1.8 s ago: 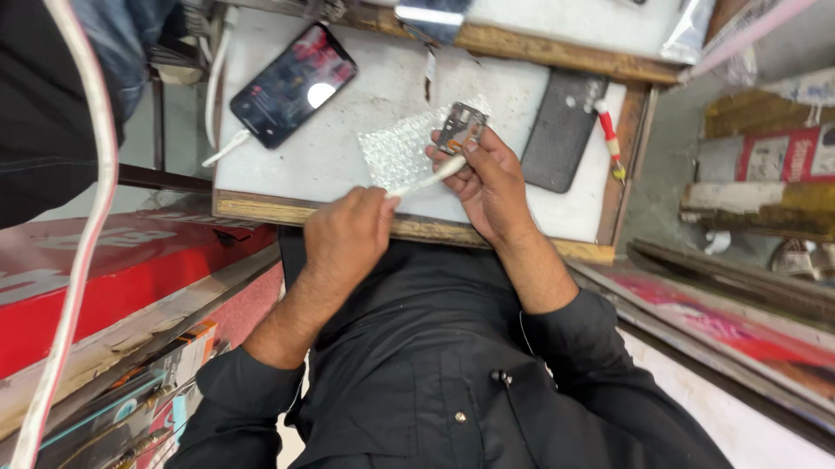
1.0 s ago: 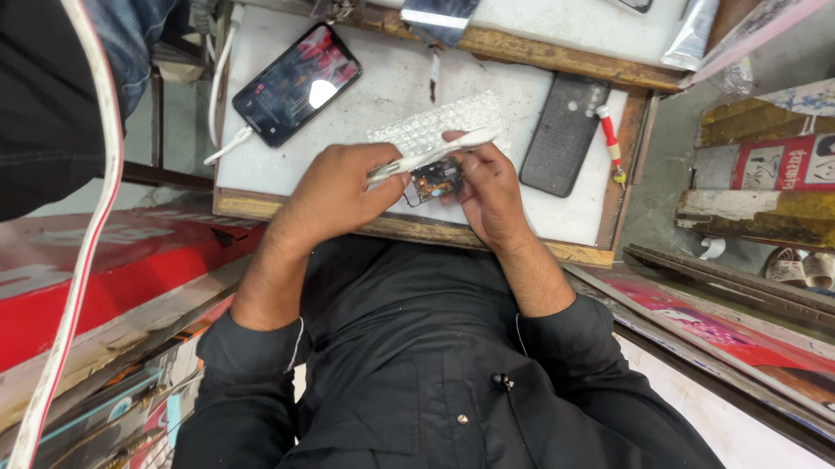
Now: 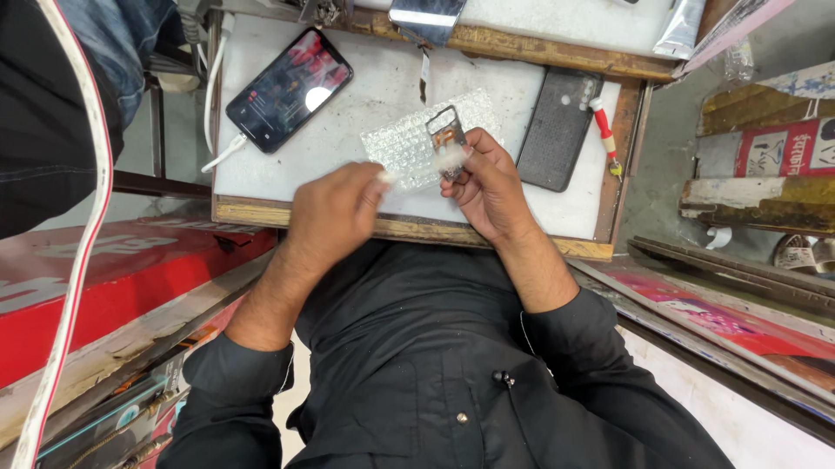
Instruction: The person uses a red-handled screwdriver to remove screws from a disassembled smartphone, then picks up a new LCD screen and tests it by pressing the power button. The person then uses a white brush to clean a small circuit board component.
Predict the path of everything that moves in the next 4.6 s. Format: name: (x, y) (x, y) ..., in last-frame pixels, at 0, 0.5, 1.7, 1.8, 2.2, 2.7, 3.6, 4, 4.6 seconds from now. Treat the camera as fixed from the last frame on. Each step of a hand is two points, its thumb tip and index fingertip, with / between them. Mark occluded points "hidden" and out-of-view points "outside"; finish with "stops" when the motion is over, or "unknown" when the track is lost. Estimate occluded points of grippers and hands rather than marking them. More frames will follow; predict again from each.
white toothbrush: (407, 172) (389, 126) (431, 167) (403, 147) (431, 166) (413, 158) (396, 123) (432, 151) (421, 151)
small black circuit board component: (446, 138) (420, 166) (450, 152) (449, 150) (441, 173) (439, 173) (458, 156) (467, 158) (468, 155)
left hand: (368, 171)/(364, 157) (396, 159)/(394, 151) (401, 177)/(393, 168) (390, 171)/(383, 162) (402, 180)/(394, 167) (384, 173)/(378, 159) (424, 162)/(428, 164) (420, 171)/(417, 161) (405, 168)/(398, 156)
right hand: (464, 148)/(462, 151) (437, 170)/(434, 158) (477, 141)/(469, 143) (474, 142)/(467, 145) (459, 149)/(449, 150) (455, 150)/(449, 152) (487, 147)/(448, 118) (488, 140)/(450, 122) (486, 136)/(452, 117)

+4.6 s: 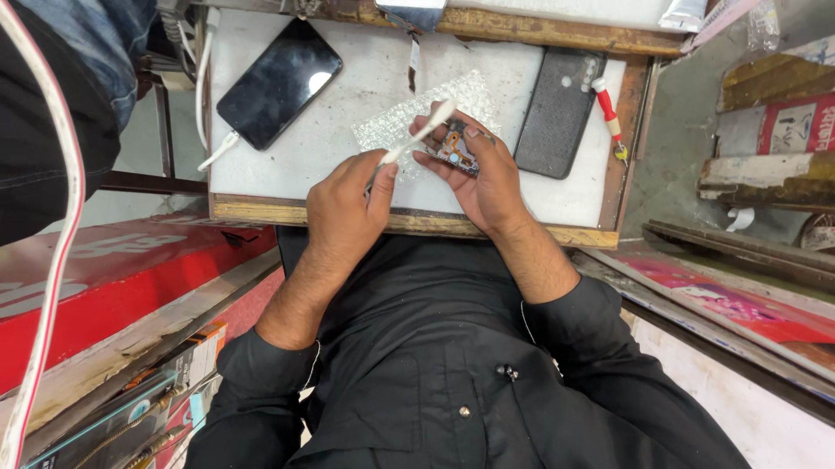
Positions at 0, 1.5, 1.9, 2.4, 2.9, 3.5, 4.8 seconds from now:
white toothbrush: (404, 145) (277, 112) (267, 118) (296, 118) (376, 121) (439, 165) (452, 156)
small black circuit board component: (455, 146) (344, 126) (340, 128) (363, 131) (437, 146) (453, 122) (464, 130)
left hand: (388, 163)/(381, 150) (314, 139)/(321, 143) (310, 144)/(316, 146) (332, 143)/(337, 144) (402, 153)/(405, 151) (398, 168)/(395, 163) (431, 155)/(426, 136)
right hand: (472, 126)/(438, 106) (457, 161)/(452, 143) (389, 173)/(389, 166) (555, 126)/(556, 119) (472, 149)/(441, 114) (470, 141)/(457, 106) (502, 141)/(458, 100)

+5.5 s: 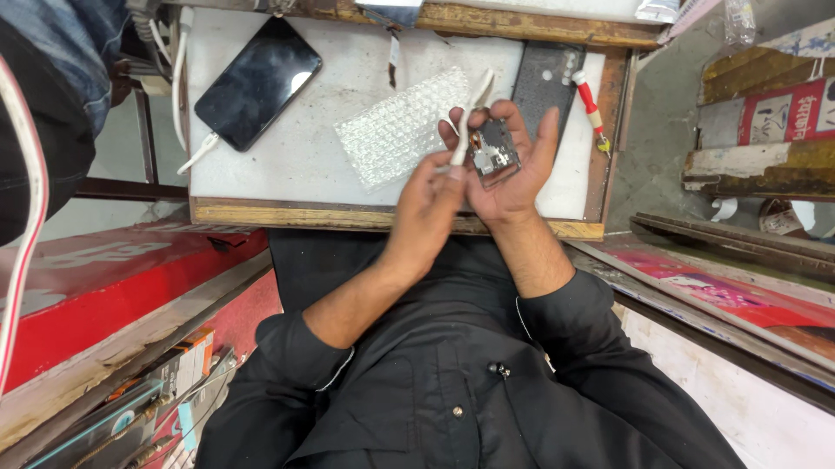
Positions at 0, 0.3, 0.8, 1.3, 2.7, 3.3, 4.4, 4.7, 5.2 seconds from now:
white toothbrush: (463, 133) (452, 168) (448, 152) (448, 161) (396, 138) (391, 137) (391, 149) (377, 142) (371, 124)
small black circuit board component: (493, 151) (482, 129) (473, 136) (465, 130) (438, 122) (438, 118) (443, 116) (440, 119) (428, 132)
left hand: (455, 173)/(462, 168) (428, 185)/(423, 169) (420, 168)/(413, 153) (418, 170)/(409, 155) (383, 158)/(375, 145) (376, 159)/(371, 145) (359, 163)/(353, 150) (352, 160)/(345, 149) (367, 149)/(359, 141)
right hand: (558, 111)/(495, 110) (560, 103)/(489, 68) (543, 101)/(467, 79) (539, 99)/(469, 72) (453, 129)/(461, 79) (448, 129)/(463, 74) (455, 125)/(465, 74) (452, 128)/(460, 78) (441, 136)/(444, 87)

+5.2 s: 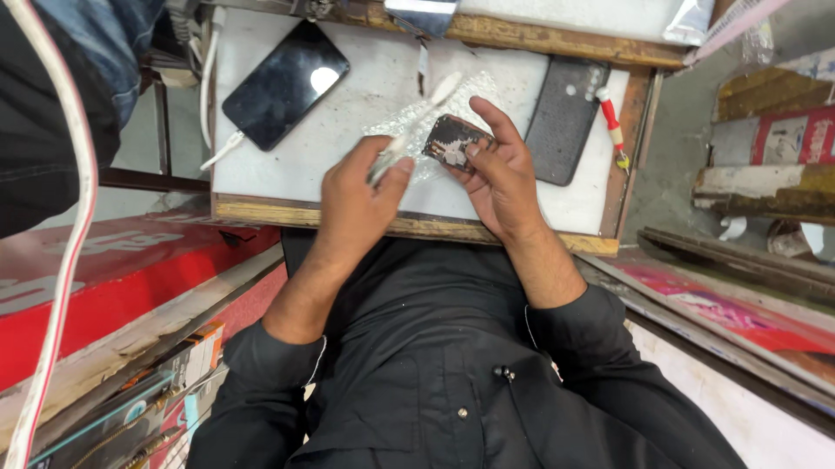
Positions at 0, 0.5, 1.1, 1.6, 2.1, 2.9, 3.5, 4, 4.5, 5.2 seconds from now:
white toothbrush: (404, 134) (403, 113) (401, 122) (444, 152) (443, 159) (429, 156) (440, 153) (444, 178) (441, 174) (406, 190)
small black circuit board component: (457, 143) (450, 145) (447, 157) (469, 158) (463, 163) (469, 163) (481, 156) (495, 145) (490, 141) (498, 141)
left hand: (399, 158)/(391, 150) (417, 140)/(416, 138) (419, 157)/(421, 159) (428, 176)/(428, 165) (420, 178)/(418, 167) (406, 176)/(398, 163) (423, 178)/(410, 175) (434, 196)/(414, 201) (429, 201)/(408, 208) (399, 211)/(382, 214)
right hand: (471, 149)/(475, 100) (489, 132)/(467, 99) (508, 135)/(464, 104) (493, 139)/(464, 107) (469, 147)/(451, 120) (479, 141)/(454, 112) (530, 122)/(469, 98) (544, 118)/(491, 86) stops

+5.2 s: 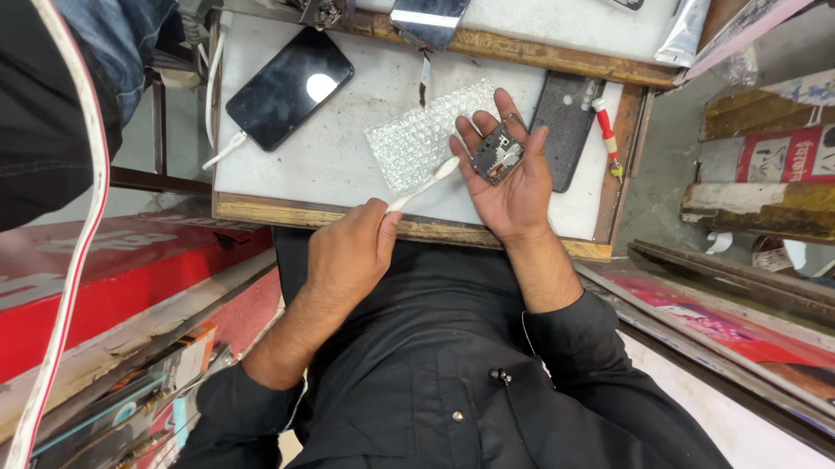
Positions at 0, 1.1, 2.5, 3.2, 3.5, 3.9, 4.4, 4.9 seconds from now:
white toothbrush: (408, 195) (456, 209) (439, 206) (482, 218) (479, 219) (343, 139) stops
small black circuit board component: (498, 151) (497, 169) (507, 190) (511, 187) (505, 182) (494, 172) (483, 171) (468, 168)
left hand: (401, 215)/(384, 218) (447, 229)/(433, 227) (437, 238)/(429, 233) (479, 236)/(464, 239) (467, 236)/(452, 239) (346, 157)/(331, 135) (462, 196)/(465, 174) (443, 190)/(443, 177)
right hand: (547, 129)/(495, 94) (559, 125)/(515, 123) (573, 136)/(528, 168) (578, 134)/(519, 145) (572, 131)/(514, 138) (558, 130)/(512, 126) (550, 137)/(494, 109) (472, 166)/(480, 118)

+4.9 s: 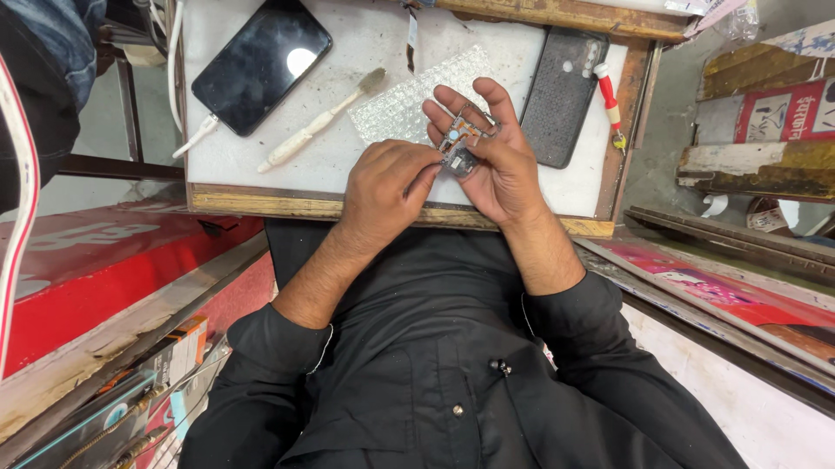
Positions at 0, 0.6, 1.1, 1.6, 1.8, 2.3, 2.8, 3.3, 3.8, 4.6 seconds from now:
small black circuit board component: (465, 141) (444, 146) (432, 134) (439, 134) (441, 132) (439, 129) (443, 129) stops
left hand: (437, 168)/(436, 153) (415, 158)/(409, 147) (398, 156)/(398, 152) (406, 149)/(404, 125) (409, 146)/(413, 126) (415, 148)/(412, 133) (418, 145)/(419, 137) (431, 149)/(431, 137) (430, 148)/(431, 137) (423, 143)/(421, 127)
right hand: (468, 139)/(476, 82) (474, 135)/(456, 119) (458, 139)/(443, 137) (445, 139)/(443, 98) (446, 136)/(443, 96) (438, 147)/(439, 100) (434, 150)/(441, 112) (443, 148)/(448, 113) stops

